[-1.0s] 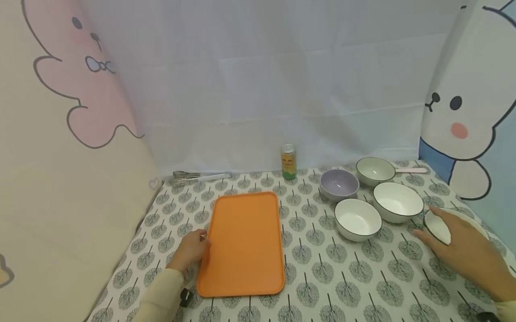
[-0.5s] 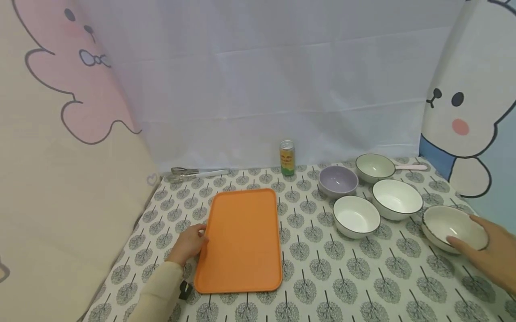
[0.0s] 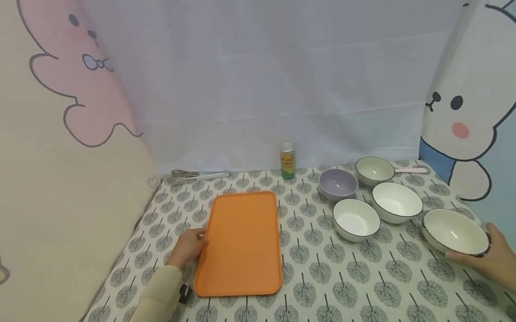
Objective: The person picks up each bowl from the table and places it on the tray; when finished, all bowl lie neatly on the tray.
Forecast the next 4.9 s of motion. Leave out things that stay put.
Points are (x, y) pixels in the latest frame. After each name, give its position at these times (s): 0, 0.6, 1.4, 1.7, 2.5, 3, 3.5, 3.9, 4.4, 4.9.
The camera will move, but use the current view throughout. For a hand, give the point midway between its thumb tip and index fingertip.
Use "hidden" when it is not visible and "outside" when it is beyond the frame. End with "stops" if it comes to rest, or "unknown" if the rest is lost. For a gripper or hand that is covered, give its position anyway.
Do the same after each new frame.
cream-white bowl with dark rim: (454, 233) (452, 233) (436, 217) (407, 209) (320, 205) (281, 207) (255, 206) (245, 205) (240, 203) (230, 201)

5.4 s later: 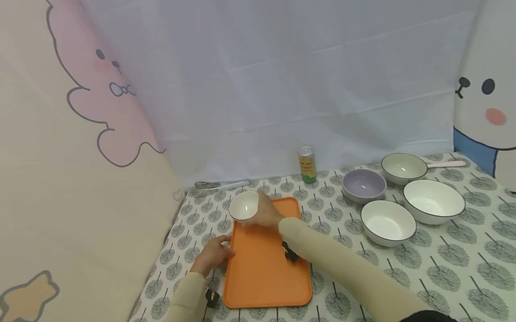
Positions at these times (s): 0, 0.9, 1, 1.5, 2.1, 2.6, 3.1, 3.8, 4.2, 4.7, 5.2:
right hand: (247, 208) (261, 205) (264, 204) (282, 201) (311, 199) (343, 198) (373, 203) (418, 194) (443, 190) (451, 195) (441, 201)

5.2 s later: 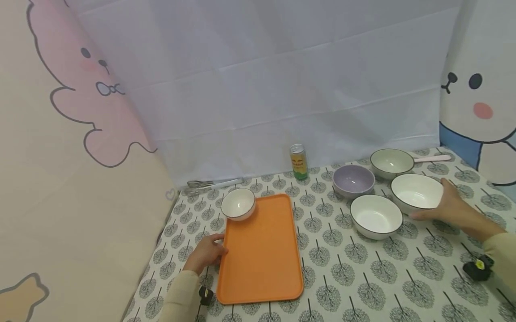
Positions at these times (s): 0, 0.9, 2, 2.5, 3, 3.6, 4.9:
white bowl with dark rim: (418, 194) (425, 195) (390, 173) (351, 177) (320, 181) (296, 187) (275, 200)
right hand: (427, 194) (433, 194) (396, 172) (358, 175) (327, 180) (300, 187) (276, 198)

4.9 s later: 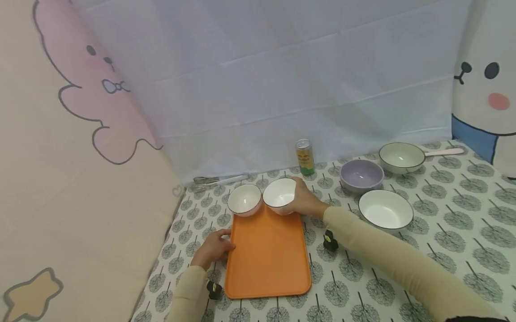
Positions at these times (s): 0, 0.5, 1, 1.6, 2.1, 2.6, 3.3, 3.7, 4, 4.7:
right hand: (282, 194) (282, 193) (282, 195) (287, 191) (296, 182) (314, 177) (342, 179) (359, 183) (373, 182) (389, 197)

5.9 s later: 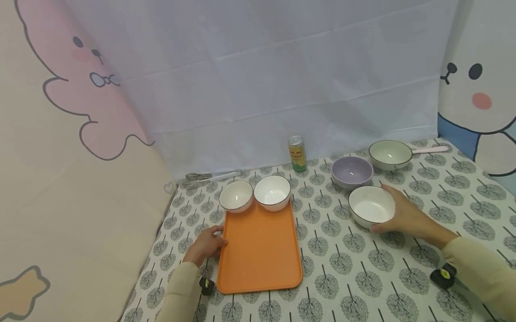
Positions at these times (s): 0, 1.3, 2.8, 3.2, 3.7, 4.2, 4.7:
white bowl with dark rim: (372, 207) (339, 200) (281, 217) (271, 223) (262, 231) (262, 232) (255, 226)
right hand: (376, 204) (344, 197) (283, 215) (275, 222) (263, 230) (266, 233) (256, 232)

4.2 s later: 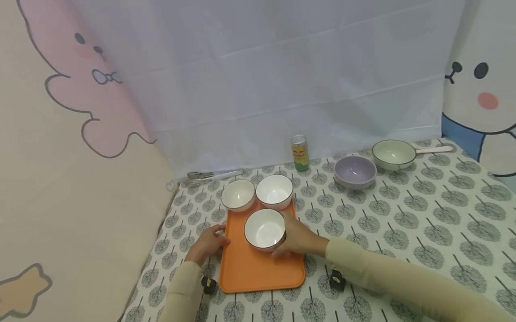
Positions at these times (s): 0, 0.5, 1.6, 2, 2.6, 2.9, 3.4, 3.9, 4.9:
white bowl with dark rim: (264, 231) (257, 225) stops
right hand: (268, 232) (258, 231) (278, 218) (296, 203) (335, 184) (352, 180) (369, 174) (358, 176) (358, 172)

